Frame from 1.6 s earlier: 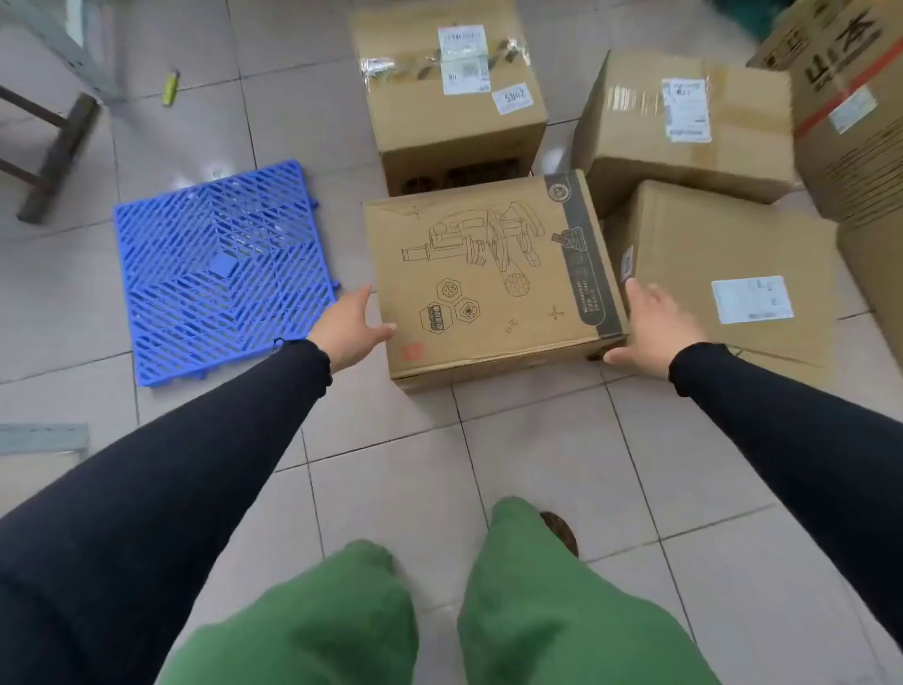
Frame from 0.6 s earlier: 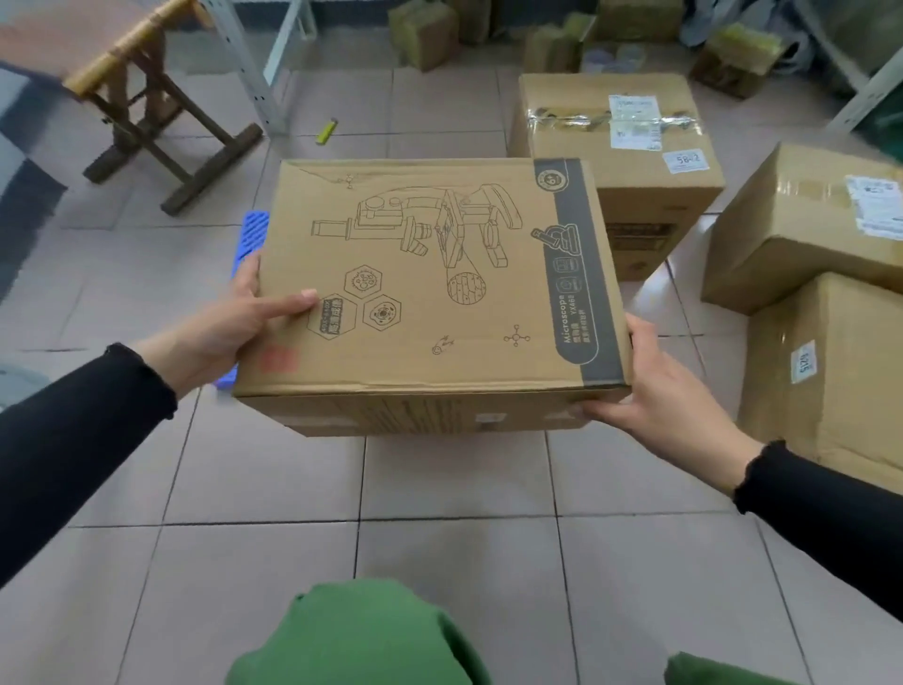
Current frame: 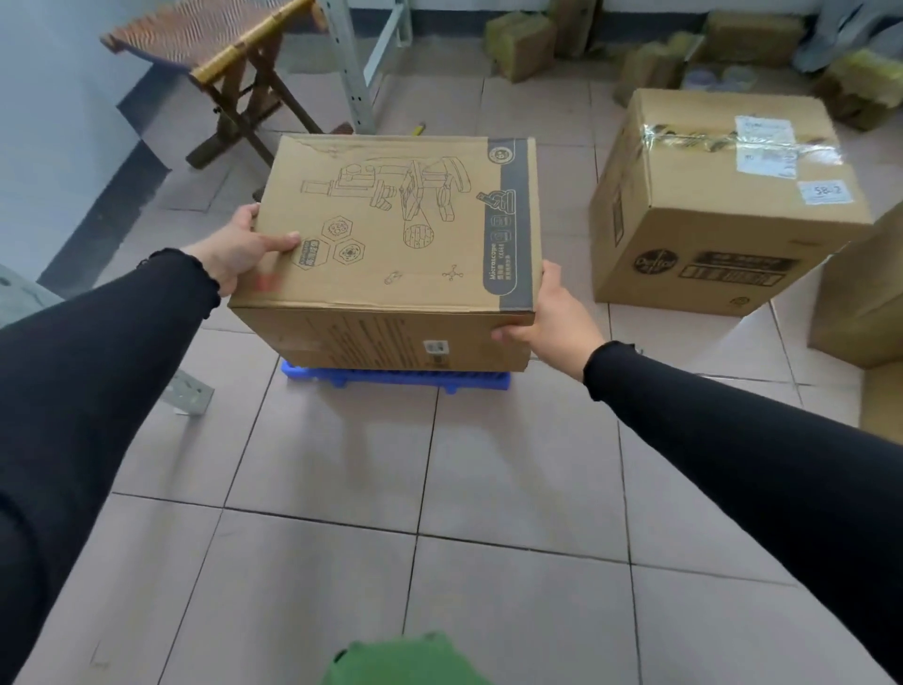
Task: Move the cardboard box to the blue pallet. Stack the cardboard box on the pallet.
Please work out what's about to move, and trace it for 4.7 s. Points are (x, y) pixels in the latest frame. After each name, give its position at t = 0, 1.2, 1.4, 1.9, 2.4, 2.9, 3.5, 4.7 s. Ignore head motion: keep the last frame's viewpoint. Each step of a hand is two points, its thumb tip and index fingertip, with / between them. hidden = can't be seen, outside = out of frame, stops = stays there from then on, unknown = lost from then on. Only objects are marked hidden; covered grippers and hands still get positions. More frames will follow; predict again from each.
cardboard box with microscope drawing: (395, 247) (397, 342) stops
worn flat cardboard box with white label: (885, 403) (885, 403) (885, 403) outside outside outside (442, 125) (401, 233)
left hand: (303, 237)/(270, 212) (735, 317)/(745, 264) outside outside outside outside (281, 105)/(260, 73) (580, 136)/(574, 73)
right hand: (492, 334)/(525, 269) (880, 416)/outside outside outside outside outside (580, 212)/(641, 160) (780, 245)/(823, 185)

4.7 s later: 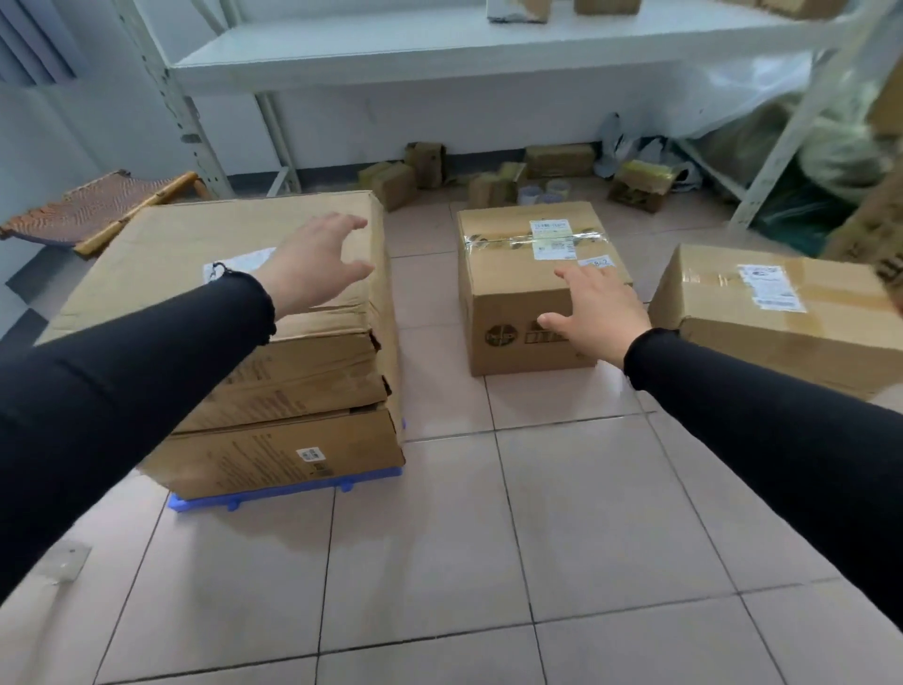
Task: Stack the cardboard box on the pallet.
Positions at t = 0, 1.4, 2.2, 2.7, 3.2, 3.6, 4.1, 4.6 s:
cardboard box with crossed brown tape: (783, 318) (779, 334) (620, 97) (204, 161) (183, 215) (187, 222) (297, 199) (297, 199)
left hand: (369, 261)/(360, 219) (720, 308)/(696, 310) (499, 56)/(495, 71) outside outside outside (330, 51)/outside (555, 207)/(538, 161)
right hand: (540, 311)/(559, 266) (874, 388)/outside (760, 169)/(788, 138) (389, 209)/(390, 134) (345, 242)/(344, 176) (336, 255)/(353, 209) (521, 174)/(533, 98) (689, 235)/(713, 181)

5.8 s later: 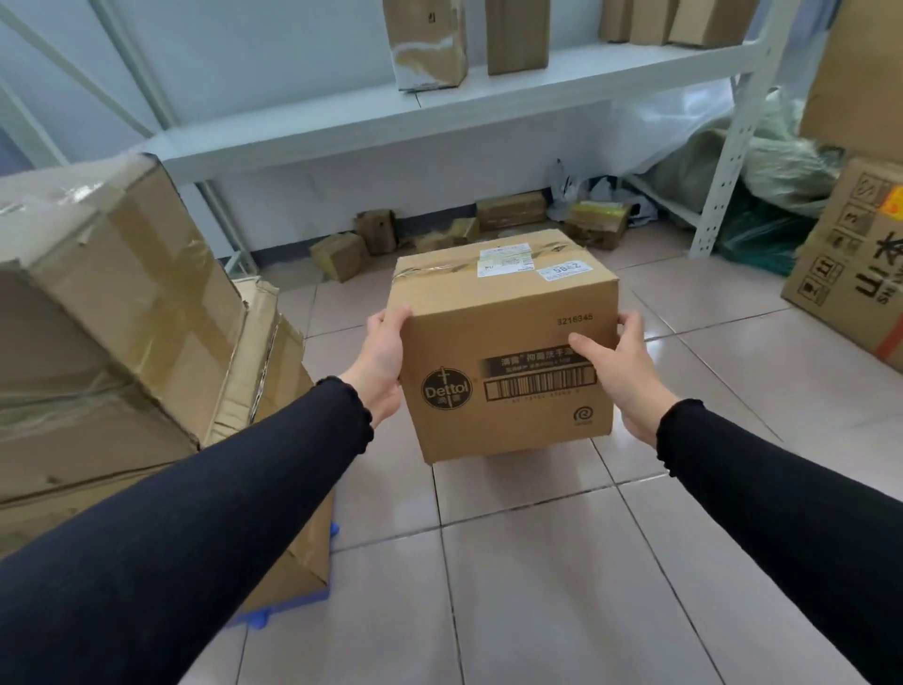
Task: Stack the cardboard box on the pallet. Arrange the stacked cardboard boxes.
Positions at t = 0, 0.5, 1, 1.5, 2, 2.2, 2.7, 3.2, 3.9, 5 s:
worn flat cardboard box with white label: (247, 374) (247, 374) (247, 374) (247, 374) (247, 374) (247, 374) (247, 374) (247, 374) (127, 516) (156, 495)
cardboard box with crossed brown tape: (106, 318) (106, 318) (106, 318) (106, 318) (124, 395) (105, 398) (0, 411) outside stops
Dettol cardboard box: (505, 343) outside outside outside outside stops
left hand: (404, 309)/(405, 316) outside unknown
right hand: (574, 332)/(600, 316) outside outside outside outside outside outside/(1, 182) (72, 429)/(200, 324) (167, 454)/(186, 411) (241, 527)/(255, 468)

